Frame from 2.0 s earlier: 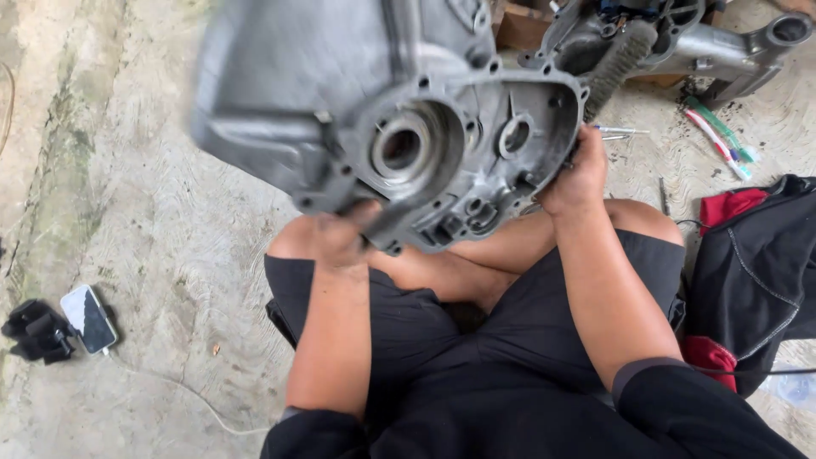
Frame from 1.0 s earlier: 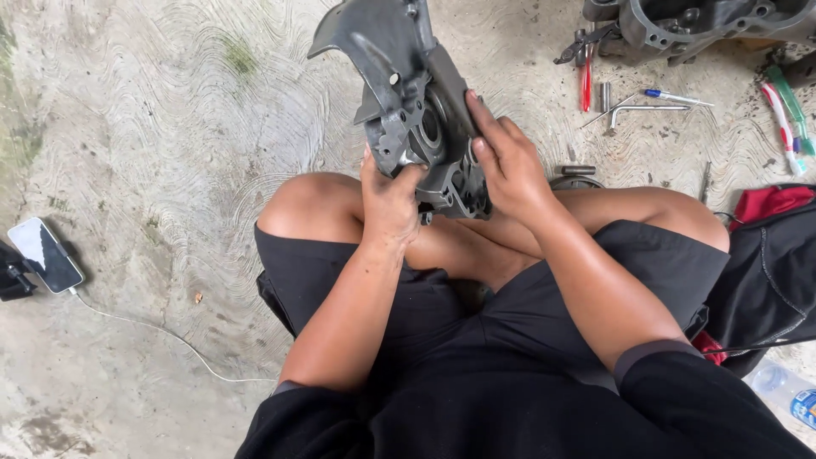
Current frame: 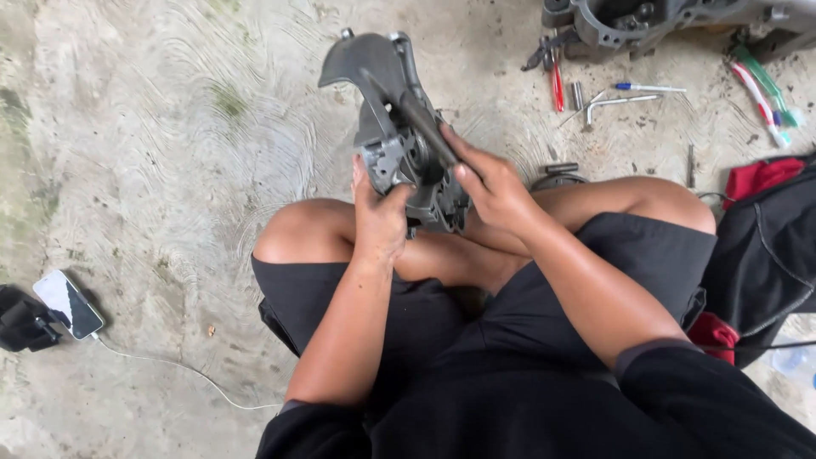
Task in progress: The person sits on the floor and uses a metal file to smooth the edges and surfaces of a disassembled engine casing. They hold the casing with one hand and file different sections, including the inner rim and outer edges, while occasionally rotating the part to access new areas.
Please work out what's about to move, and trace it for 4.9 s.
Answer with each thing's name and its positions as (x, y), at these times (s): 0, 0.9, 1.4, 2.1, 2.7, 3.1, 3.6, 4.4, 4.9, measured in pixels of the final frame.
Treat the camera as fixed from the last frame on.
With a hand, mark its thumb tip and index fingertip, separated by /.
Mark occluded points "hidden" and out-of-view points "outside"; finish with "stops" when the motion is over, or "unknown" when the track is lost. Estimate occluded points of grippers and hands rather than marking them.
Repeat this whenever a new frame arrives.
gray metal engine casing half: (398, 134) (411, 121) (425, 134) (442, 203) (473, 238) (468, 227) (462, 227) (465, 232) (466, 234)
long flat gray file-like wire brush: (440, 143) (467, 170) (486, 213) (522, 273) (541, 279) (541, 286) (540, 285) (542, 262) (530, 262)
left hand: (421, 184)/(388, 148) (425, 164)/(407, 144) (432, 176)/(421, 156) (452, 257)/(437, 213) (489, 286)/(482, 246) (479, 275)/(467, 223) (480, 273)/(467, 228) (474, 277)/(463, 230) (473, 279)/(463, 235)
right hand: (461, 166)/(445, 130) (463, 178)/(460, 125) (480, 213)/(472, 165) (530, 299)/(521, 246) (550, 302)/(542, 251) (551, 307)/(537, 257) (550, 296)/(534, 249) (546, 282)/(530, 241) (547, 281)/(522, 237)

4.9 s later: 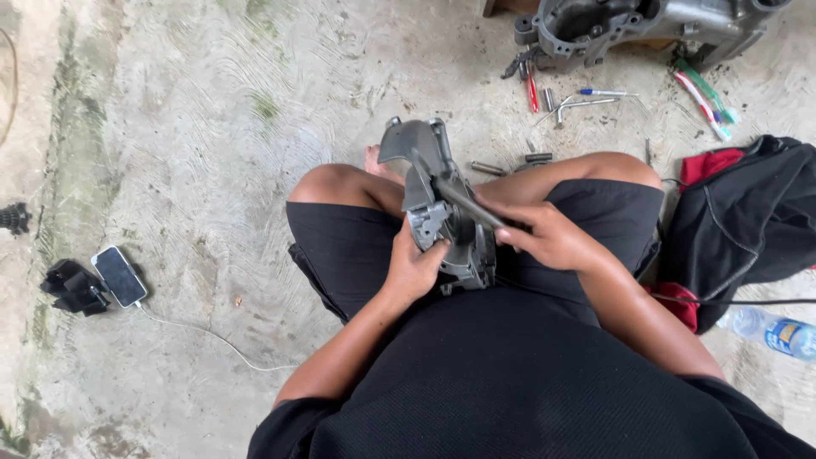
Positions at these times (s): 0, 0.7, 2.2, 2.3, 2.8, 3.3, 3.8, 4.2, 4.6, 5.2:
gray metal engine casing half: (440, 207) (439, 209) (429, 210) (431, 211) (431, 211) (430, 213) (430, 212) (435, 159) (441, 98) (444, 99)
long flat gray file-like wire brush: (485, 217) (486, 211) (475, 219) (476, 219) (478, 206) (477, 210) (479, 210) (483, 167) (479, 127) (478, 134)
left hand: (446, 243)/(438, 208) (446, 246)/(438, 210) (438, 249)/(430, 216) (439, 249)/(431, 216) (437, 249)/(431, 217) (437, 250)/(432, 222) (436, 248)/(430, 216) (439, 200)/(432, 167) (445, 133)/(442, 103) (444, 147)/(435, 106)
right hand: (498, 230)/(479, 199) (493, 229)/(483, 199) (482, 242)/(472, 206) (482, 237)/(473, 205) (483, 223)/(475, 191) (482, 226)/(475, 193) (477, 230)/(473, 203) (480, 188)/(480, 149) (481, 146)/(479, 110) (484, 133)/(472, 110)

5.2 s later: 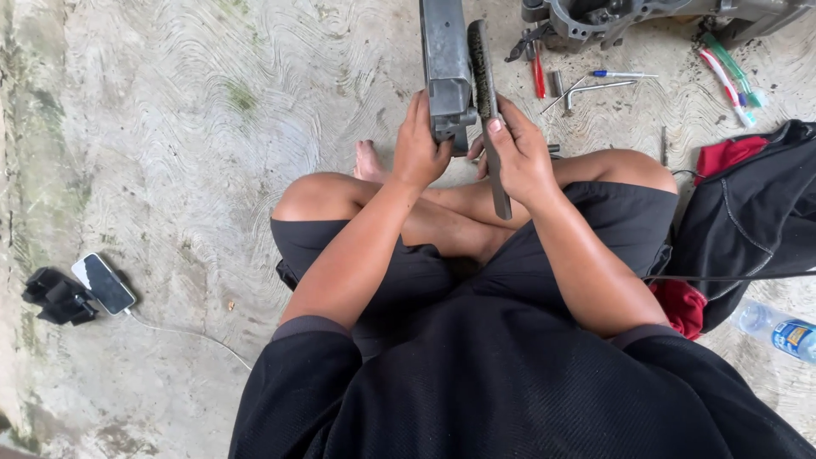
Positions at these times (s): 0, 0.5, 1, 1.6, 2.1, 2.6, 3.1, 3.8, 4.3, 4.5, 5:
gray metal engine casing half: (446, 70) (428, 66) (415, 59) (460, 52) (474, 54) (488, 65) (488, 63) (484, 57) (480, 65) (484, 58) (484, 74)
long flat gray file-like wire brush: (488, 117) (464, 115) (454, 111) (495, 77) (519, 88) (526, 103) (537, 90) (535, 114) (547, 70) (552, 68) (568, 25)
left hand: (447, 126)/(436, 79) (448, 116)/(424, 73) (446, 113)/(422, 66) (464, 74)/(460, 41) (480, 113)/(479, 40) (489, 135)/(497, 56) (485, 127)/(492, 59) (484, 130)/(493, 56) (480, 128)/(486, 55) (480, 133)/(495, 62) (486, 142)/(498, 72)
right hand: (497, 117)/(482, 88) (466, 135)/(471, 90) (454, 129)/(459, 81) (490, 105)/(496, 55) (527, 122)/(523, 92) (529, 134)/(525, 97) (521, 122)/(536, 61) (518, 134)/(529, 90) (538, 98)/(549, 48) (549, 92)/(539, 43) (561, 57)/(558, 2)

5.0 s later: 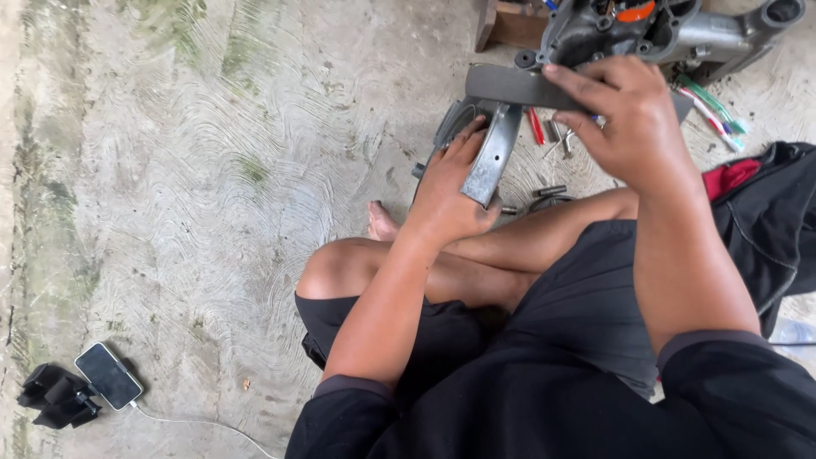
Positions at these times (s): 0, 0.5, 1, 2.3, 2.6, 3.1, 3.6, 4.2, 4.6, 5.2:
gray metal engine casing half: (485, 138) (483, 139) (487, 136) (464, 109) (486, 114) (489, 122) (483, 115) (490, 127) (474, 123) (474, 114)
long flat gray file-like wire brush: (561, 91) (544, 111) (546, 117) (504, 174) (522, 180) (527, 180) (517, 189) (515, 200) (515, 148) (503, 169)
left hand: (494, 199)/(498, 135) (496, 196)/(498, 132) (497, 193)/(504, 132) (484, 170)/(461, 101) (493, 178)/(486, 112) (498, 183)/(501, 125) (494, 178)/(481, 118) (500, 181)/(503, 132) (484, 181)/(483, 127) (483, 172)/(474, 116)
right hand: (558, 118)/(549, 72) (543, 138)/(539, 85) (547, 148)/(546, 88) (504, 208)/(501, 165) (519, 220)/(512, 174) (531, 221)/(530, 166) (515, 231)/(508, 180) (518, 225)/(501, 195) (529, 181)/(516, 138) (524, 193)/(496, 154)

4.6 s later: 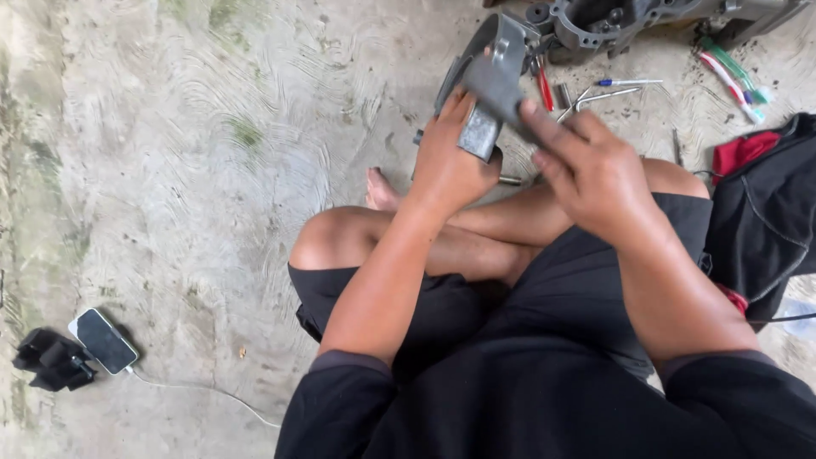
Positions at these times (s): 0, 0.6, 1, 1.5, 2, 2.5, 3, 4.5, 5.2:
long flat gray file-like wire brush: (525, 117) (512, 140) (505, 135) (508, 151) (509, 168) (520, 150) (521, 155) (521, 180) (515, 150)
left hand: (490, 153)/(491, 95) (489, 144)/(482, 82) (489, 146)/(481, 72) (490, 154)/(488, 90) (500, 166)/(494, 101) (497, 152)/(491, 87) (497, 152)/(486, 88) (500, 158)/(472, 79) (490, 157)/(478, 87)
right hand: (539, 154)/(527, 106) (532, 167)/(505, 123) (524, 162)/(490, 119) (513, 174)/(484, 146) (519, 185)/(481, 169) (529, 174)/(493, 148) (533, 178)/(495, 154) (538, 189)/(505, 164) (528, 175)/(498, 145)

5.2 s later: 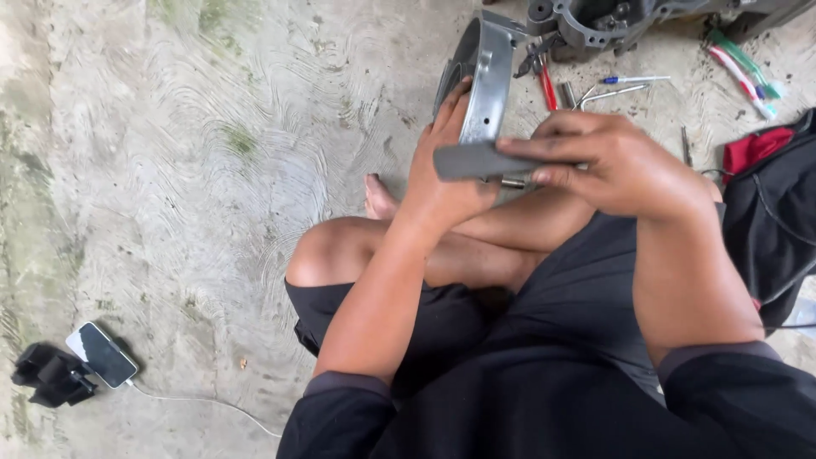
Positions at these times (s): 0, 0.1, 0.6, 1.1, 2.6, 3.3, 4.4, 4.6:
gray metal engine casing half: (482, 87) (480, 103) (479, 99) (477, 97) (479, 104) (476, 81) stops
long flat gray file-like wire brush: (525, 156) (545, 100) (549, 96) (547, 92) (547, 107) (520, 150) (533, 118) (526, 152)
left hand: (498, 161)/(486, 86) (495, 169)/(486, 94) (491, 166)/(487, 86) (489, 162)/(484, 82) (489, 168)/(486, 89) (487, 162)/(478, 84) (479, 162)/(470, 80) (478, 167)/(468, 85)
right hand: (539, 181)/(507, 150) (551, 128)/(537, 83) (554, 122)/(541, 76) (557, 118)/(543, 69) (561, 136)/(543, 88) (534, 175)/(504, 141) (548, 138)/(527, 111) (535, 174)/(504, 146)

